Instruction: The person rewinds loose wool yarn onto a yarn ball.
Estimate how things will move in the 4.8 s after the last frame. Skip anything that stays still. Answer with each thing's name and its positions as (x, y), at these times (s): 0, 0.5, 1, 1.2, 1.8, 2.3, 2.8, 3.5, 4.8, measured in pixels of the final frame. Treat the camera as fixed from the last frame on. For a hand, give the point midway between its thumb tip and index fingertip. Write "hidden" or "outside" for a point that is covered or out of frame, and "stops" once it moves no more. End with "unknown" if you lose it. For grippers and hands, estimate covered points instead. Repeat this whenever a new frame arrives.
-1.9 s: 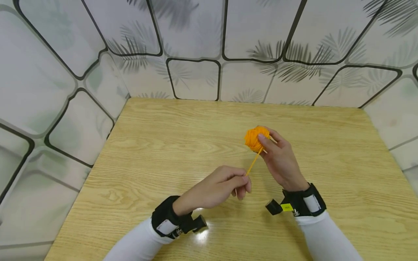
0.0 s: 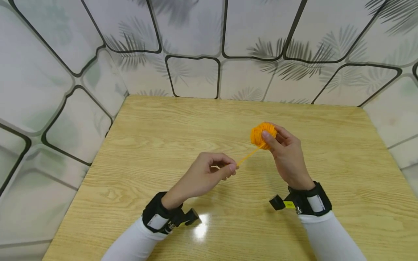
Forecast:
orange yarn ball: (264, 136) (271, 132) (277, 130) (280, 128) (273, 129) (253, 155) (241, 168) (238, 163) (232, 130)
left hand: (235, 168) (234, 175) (228, 164) (226, 160) (230, 164) (229, 155) (233, 147) (240, 160) (229, 123)
right hand: (265, 130) (273, 126) (280, 124) (283, 122) (276, 124) (254, 148) (238, 161) (239, 147) (233, 128)

